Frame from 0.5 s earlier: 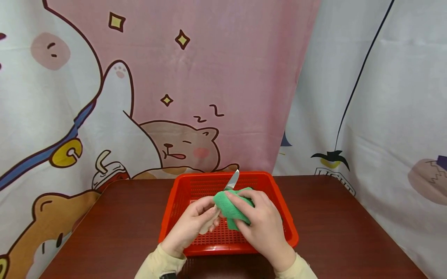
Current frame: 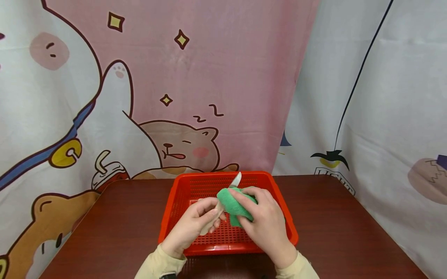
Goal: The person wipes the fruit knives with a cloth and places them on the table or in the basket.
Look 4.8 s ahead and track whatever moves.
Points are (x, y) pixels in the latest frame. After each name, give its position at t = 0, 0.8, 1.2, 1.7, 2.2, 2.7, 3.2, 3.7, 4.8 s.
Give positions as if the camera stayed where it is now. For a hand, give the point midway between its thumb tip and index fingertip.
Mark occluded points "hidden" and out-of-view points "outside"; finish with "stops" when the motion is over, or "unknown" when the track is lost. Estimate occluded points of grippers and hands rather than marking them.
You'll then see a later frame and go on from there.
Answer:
fruit knife with cream handle: (219, 207) (225, 208) (216, 199) (205, 189) (207, 189) (214, 199) (217, 197) (219, 197) (214, 194)
green cloth: (235, 205) (258, 191) (266, 188) (264, 189) (251, 195) (232, 204) (235, 202) (251, 193) (256, 192)
left hand: (229, 210) (232, 214) (223, 204) (207, 193) (209, 191) (216, 196) (220, 198) (221, 199) (217, 195)
right hand: (239, 202) (265, 187) (272, 183) (269, 184) (257, 191) (236, 202) (241, 198) (256, 189) (263, 189)

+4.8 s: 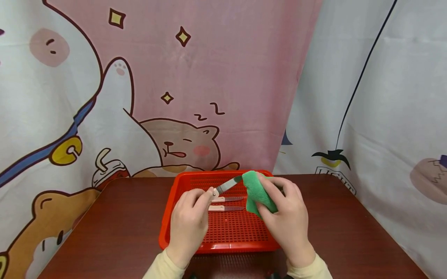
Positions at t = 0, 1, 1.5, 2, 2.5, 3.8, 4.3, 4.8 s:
green cloth: (257, 191) (236, 202) (251, 194) (261, 190) (269, 188) (236, 202) (249, 195) (262, 190)
right hand: (264, 188) (240, 200) (256, 190) (267, 185) (273, 184) (240, 200) (254, 192) (269, 184)

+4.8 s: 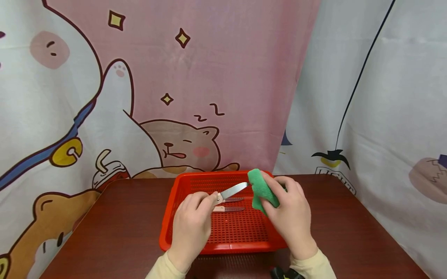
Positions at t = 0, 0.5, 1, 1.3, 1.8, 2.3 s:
fruit knife with cream handle: (219, 198) (220, 190) (228, 186) (228, 197) (228, 208) hidden
green cloth: (262, 191) (303, 180) (308, 181) (306, 181) (305, 181) hidden
left hand: (221, 198) (221, 194) (230, 189) (231, 200) (232, 211) unknown
right hand: (269, 185) (310, 174) stops

